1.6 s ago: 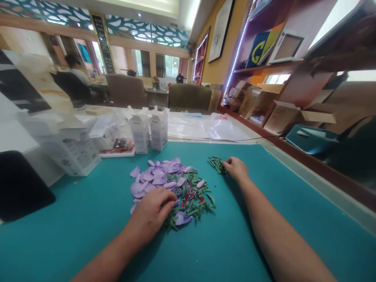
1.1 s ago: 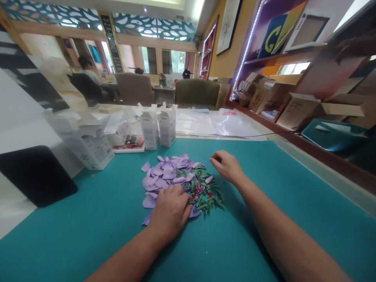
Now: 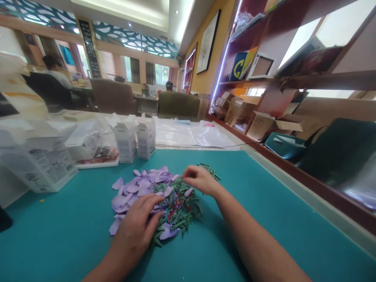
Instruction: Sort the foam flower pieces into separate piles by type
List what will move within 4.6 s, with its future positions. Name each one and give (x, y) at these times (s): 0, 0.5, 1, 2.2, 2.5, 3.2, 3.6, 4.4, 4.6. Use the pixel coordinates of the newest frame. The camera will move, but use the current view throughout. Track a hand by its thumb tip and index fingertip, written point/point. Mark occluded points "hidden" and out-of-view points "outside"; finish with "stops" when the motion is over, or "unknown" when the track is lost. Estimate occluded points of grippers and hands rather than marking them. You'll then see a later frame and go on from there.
short green stem: (183, 179) (211, 167) (210, 168) hidden hidden hidden hidden hidden hidden
short green stem: hidden hidden hidden hidden (166, 214) (160, 208) (167, 210) (200, 168) (214, 168)
left hand: (160, 211)/(165, 202) (166, 217)/(170, 220) (166, 219)/(172, 223) (159, 219)/(166, 220) (158, 218)/(166, 214) (162, 210)/(161, 218) (159, 210)/(163, 211) (159, 221)/(164, 222) (155, 223)/(160, 223)
right hand: (187, 181)/(186, 181) (213, 166)/(213, 168) (212, 165)/(210, 166) (177, 225)/(174, 226) (176, 229)/(174, 230) (162, 211)/(162, 206) (172, 217)/(168, 218) (201, 168)/(203, 169) (214, 164)/(215, 165)

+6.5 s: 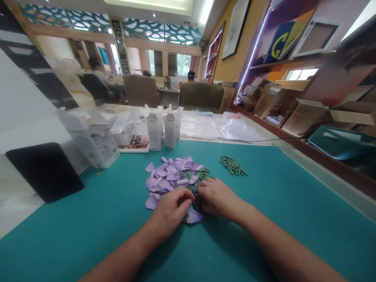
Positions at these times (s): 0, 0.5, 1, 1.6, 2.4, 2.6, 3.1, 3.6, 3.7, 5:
short green stem: (196, 200) (193, 194) (230, 160) (235, 167) hidden hidden hidden hidden hidden hidden
short green stem: hidden hidden hidden hidden hidden (214, 190) (242, 159) (238, 163) (238, 163) hidden
left hand: (189, 200)/(194, 202) (195, 197)/(194, 199) (190, 193)/(190, 190) (191, 194)/(192, 196) (193, 196)/(195, 199) stops
right hand: (202, 201)/(202, 202) (198, 197)/(196, 192) (231, 161)/(230, 162) (238, 163)/(239, 165) (225, 196)/(219, 199) (226, 195)/(221, 197) (245, 162)/(244, 162) (241, 162)/(240, 163) (240, 162)/(239, 163) (217, 186)/(214, 186)

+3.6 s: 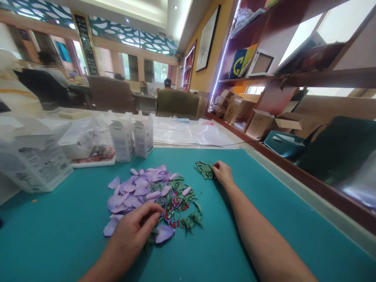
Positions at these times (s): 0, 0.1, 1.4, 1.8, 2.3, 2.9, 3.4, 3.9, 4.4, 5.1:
short green stem: hidden hidden (185, 193) (160, 211) (200, 167) (209, 170) hidden hidden hidden hidden
left hand: (160, 212)/(164, 217) (160, 213)/(164, 217) (160, 214)/(163, 217) (159, 211)/(160, 211) (155, 204)/(157, 201) (157, 207)/(159, 210) (149, 209)/(157, 201) (153, 222)/(157, 215) (147, 230)/(155, 207) (142, 226)/(148, 225)
right hand: (214, 167)/(213, 168) (213, 167)/(212, 168) (190, 195)/(186, 196) (165, 215)/(164, 215) (203, 169)/(202, 169) (211, 167)/(210, 169) (179, 184)/(174, 179) (172, 206)/(161, 207) (179, 204)/(169, 201) (180, 189)/(172, 191)

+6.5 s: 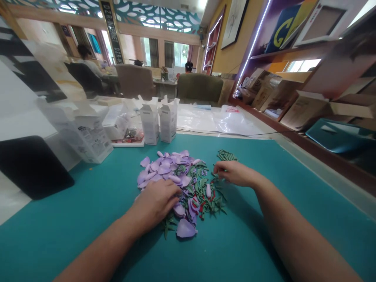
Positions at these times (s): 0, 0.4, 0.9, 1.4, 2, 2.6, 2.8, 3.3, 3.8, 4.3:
large purple foam petal: (186, 229) (186, 229) (188, 226) (185, 220) stops
left hand: (178, 199)/(181, 198) (184, 208)/(189, 208) (188, 270)/(189, 272) (175, 234)/(174, 246) (164, 251)/(168, 256) (183, 248)/(194, 249) (174, 197)/(179, 201) (174, 178)/(174, 182) (173, 181)/(174, 182) (177, 175)/(177, 176)
right hand: (221, 175)/(214, 177) (218, 175)/(213, 176) (217, 193)/(224, 196) (213, 206)/(225, 214) (203, 208)/(209, 213) (209, 188)/(205, 188) (207, 188)/(206, 188) (204, 155)/(199, 155) (196, 163)/(195, 163) (195, 164)/(195, 164)

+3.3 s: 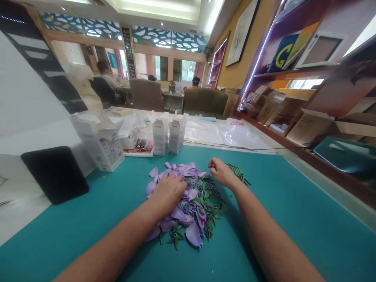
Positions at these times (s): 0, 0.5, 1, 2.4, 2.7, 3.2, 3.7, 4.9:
pale purple foam bud: (203, 175) (200, 175) hidden hidden hidden hidden hidden (268, 191)
pale purple foam bud: hidden hidden hidden (272, 184) (263, 188) (265, 186) (262, 186) (266, 186)
left hand: (182, 191)/(183, 194) (182, 193)/(183, 195) (187, 188)/(186, 189) (175, 179)/(173, 177) (154, 174)/(153, 175) (155, 174)/(153, 176) (155, 177)/(154, 178) (191, 178)/(191, 175)
right hand: (211, 169)/(206, 168) (203, 176)/(202, 175) (202, 177)/(202, 176) (270, 186)/(266, 182) (260, 188)/(260, 188) (258, 187)/(259, 181) (262, 184)/(259, 179) (233, 183)/(223, 179)

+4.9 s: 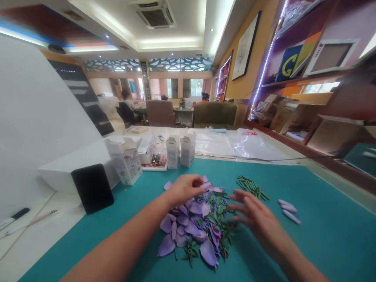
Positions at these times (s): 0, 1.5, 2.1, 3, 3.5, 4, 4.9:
pale purple foam bud: (205, 186) (233, 193) (236, 196) (287, 177) (288, 191) (276, 195) hidden
left hand: (203, 192)/(203, 188) (193, 177)/(191, 173) (193, 178)/(192, 174) (208, 192)/(203, 193) (191, 189)/(188, 192) (182, 186)/(179, 189) (181, 186)/(178, 189)
right hand: (245, 198)/(236, 194) (229, 185)/(230, 189) (229, 186)/(228, 187) (272, 175)/(270, 172) (282, 191)/(278, 190) (271, 195)/(271, 191) (271, 186)/(267, 187)

